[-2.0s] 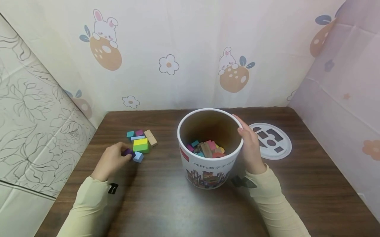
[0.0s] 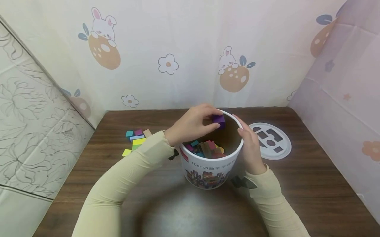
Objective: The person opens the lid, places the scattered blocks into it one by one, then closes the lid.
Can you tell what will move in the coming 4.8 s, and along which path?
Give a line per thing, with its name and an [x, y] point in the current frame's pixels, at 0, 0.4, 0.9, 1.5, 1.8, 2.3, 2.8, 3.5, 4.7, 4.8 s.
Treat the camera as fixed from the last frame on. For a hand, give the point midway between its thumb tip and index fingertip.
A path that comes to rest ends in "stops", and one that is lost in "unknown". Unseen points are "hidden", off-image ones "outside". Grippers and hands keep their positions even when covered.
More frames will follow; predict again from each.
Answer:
dark purple cube: [219, 120] [224, 154] stops
yellow-green cube: [127, 153] [127, 153] [127, 153] [127, 153] [127, 153] [128, 153] [127, 154] [125, 147] [176, 118] [183, 118]
left hand: [227, 122] [225, 124] [213, 119] [161, 119] [142, 131] [135, 151] [135, 153] [128, 144] [181, 115] [189, 115]

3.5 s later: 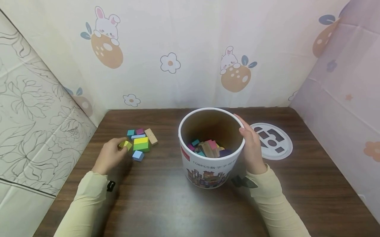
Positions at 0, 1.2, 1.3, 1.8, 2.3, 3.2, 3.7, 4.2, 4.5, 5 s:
yellow-green cube: [126, 145] [178, 117] [185, 117] [214, 119] [220, 126] [219, 153] stops
left hand: [130, 143] [183, 114] [191, 114] [223, 117] [230, 125] [215, 119] [167, 121] [143, 143] [145, 152] [145, 154]

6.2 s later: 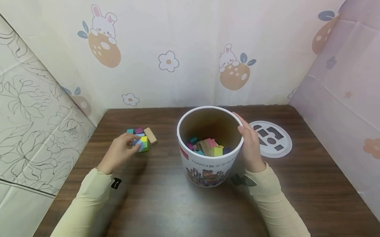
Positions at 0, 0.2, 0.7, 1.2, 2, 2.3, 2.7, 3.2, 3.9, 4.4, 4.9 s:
light blue cube: [137, 144] [143, 137] [168, 121] [203, 122] [197, 147] stops
left hand: [144, 143] [149, 134] [174, 118] [212, 121] [223, 125] [219, 124] [196, 118] [159, 125] [147, 147] stops

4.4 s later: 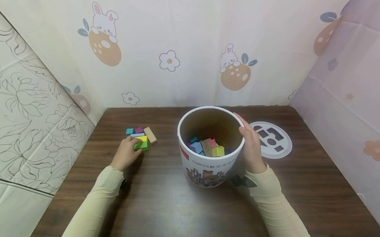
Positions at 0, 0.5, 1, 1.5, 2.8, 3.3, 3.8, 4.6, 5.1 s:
green rectangular block: [141, 145] [142, 147] [145, 140] [154, 122] [220, 120] [208, 148] hidden hidden hidden
left hand: [146, 147] [147, 148] [150, 138] [160, 120] [230, 120] [227, 121] [212, 118] [158, 121] [146, 135]

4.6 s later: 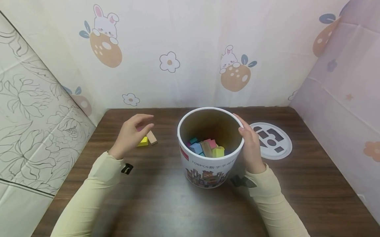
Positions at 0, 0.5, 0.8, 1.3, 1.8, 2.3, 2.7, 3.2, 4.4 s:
yellow rectangular block: [143, 142] [143, 142] [141, 141] [141, 141] [141, 140] [143, 137] [153, 124] [178, 113] [217, 134]
left hand: [158, 122] [147, 135] [147, 141] [146, 141] [146, 142] [147, 136] [157, 124] [182, 112] [225, 120]

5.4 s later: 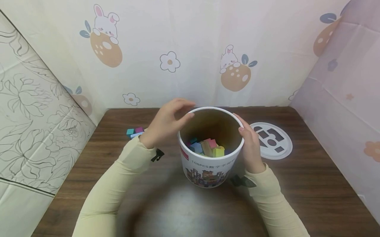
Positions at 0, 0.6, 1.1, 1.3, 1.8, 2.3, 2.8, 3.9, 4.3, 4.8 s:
long light blue block: [135, 136] [135, 136] [135, 136] [138, 135] [138, 136] [140, 136] [139, 134] [178, 111] [204, 114] [216, 119]
left hand: [201, 111] [154, 115] [142, 130] [141, 133] [140, 135] [141, 135] [141, 133] [181, 111] [207, 114] [220, 118]

